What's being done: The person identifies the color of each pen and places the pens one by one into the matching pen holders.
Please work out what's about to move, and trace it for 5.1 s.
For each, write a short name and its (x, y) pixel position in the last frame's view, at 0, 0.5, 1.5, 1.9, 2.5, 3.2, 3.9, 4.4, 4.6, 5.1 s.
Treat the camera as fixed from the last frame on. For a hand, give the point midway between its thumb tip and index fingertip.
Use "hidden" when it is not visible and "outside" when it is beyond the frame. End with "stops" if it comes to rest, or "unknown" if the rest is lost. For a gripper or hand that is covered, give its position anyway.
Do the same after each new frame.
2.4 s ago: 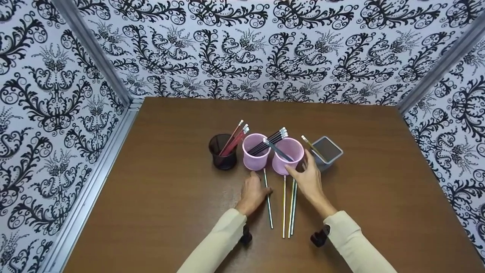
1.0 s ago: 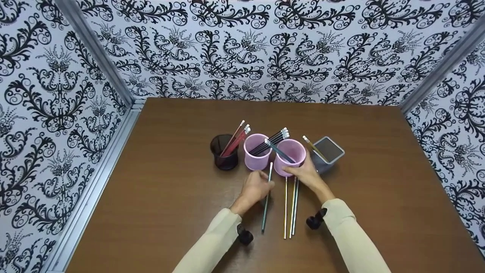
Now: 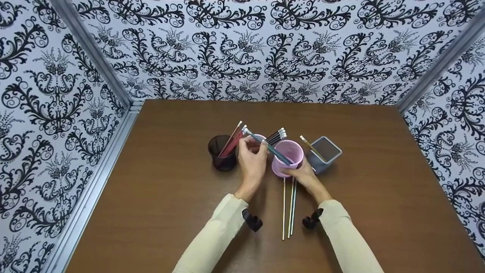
teal pencil: (268, 147) (269, 148) (277, 153) stops
left hand: (263, 143) (264, 146) (273, 153) (273, 153) (269, 158) (269, 166) (281, 164) (289, 160) stops
right hand: (289, 162) (288, 162) (289, 163) (289, 163) (289, 163) (288, 164) (300, 177) (300, 188) stops

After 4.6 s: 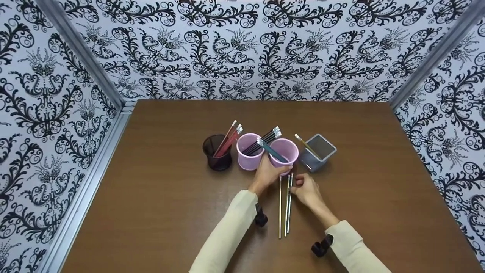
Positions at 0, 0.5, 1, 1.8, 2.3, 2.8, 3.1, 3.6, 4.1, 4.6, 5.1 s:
teal pencil: (290, 203) (296, 205) (302, 206) (300, 160) (285, 147) (275, 150) (269, 151) (267, 148) (267, 149) (267, 148) (272, 151)
left hand: (284, 158) (284, 157) (285, 159) (285, 159) (284, 159) (281, 158) (277, 157) (277, 157) (274, 155) (276, 157) (280, 160)
right hand: (295, 186) (298, 187) (298, 188) (301, 151) (285, 140) (275, 151) (273, 154) (271, 155) (272, 155) (274, 157) (279, 159)

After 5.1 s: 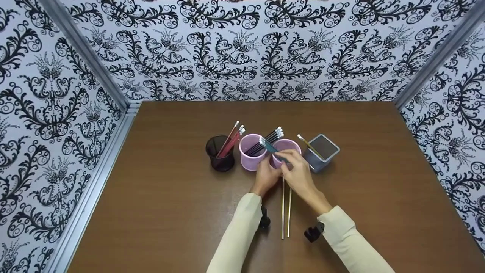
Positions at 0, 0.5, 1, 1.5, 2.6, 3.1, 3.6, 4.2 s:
yellow pencil: (283, 209) (283, 209) (283, 209) (283, 209) (281, 208) (280, 207) (297, 185) (299, 147)
left hand: (283, 161) (282, 167) (280, 181) (283, 186) (281, 189) (288, 191) (301, 162) (291, 130)
right hand: (281, 160) (304, 156) (326, 152) (329, 152) (323, 161) stops

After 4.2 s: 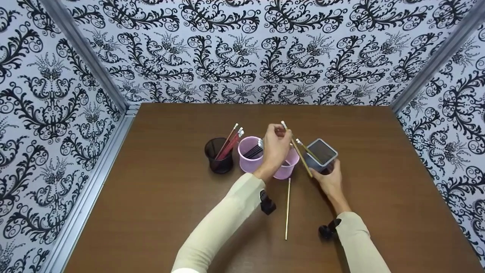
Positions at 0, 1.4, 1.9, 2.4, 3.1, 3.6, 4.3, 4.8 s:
yellow pencil: (297, 149) (307, 150) stops
left hand: (289, 132) (302, 143) (303, 146) (304, 152) (296, 189) (290, 190) (288, 191) (294, 187)

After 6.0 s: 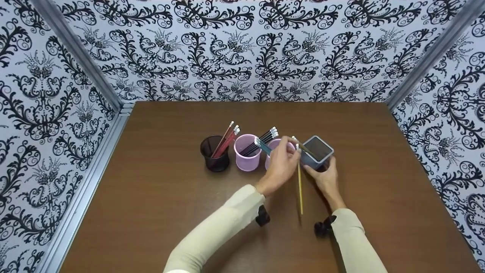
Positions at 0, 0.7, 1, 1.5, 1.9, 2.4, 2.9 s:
yellow pencil: (299, 179) (299, 141) (298, 129) (300, 135) (304, 141) (306, 145) (307, 148)
left hand: (301, 149) (289, 116) (285, 113) (291, 119) (295, 125) (297, 132) (297, 135)

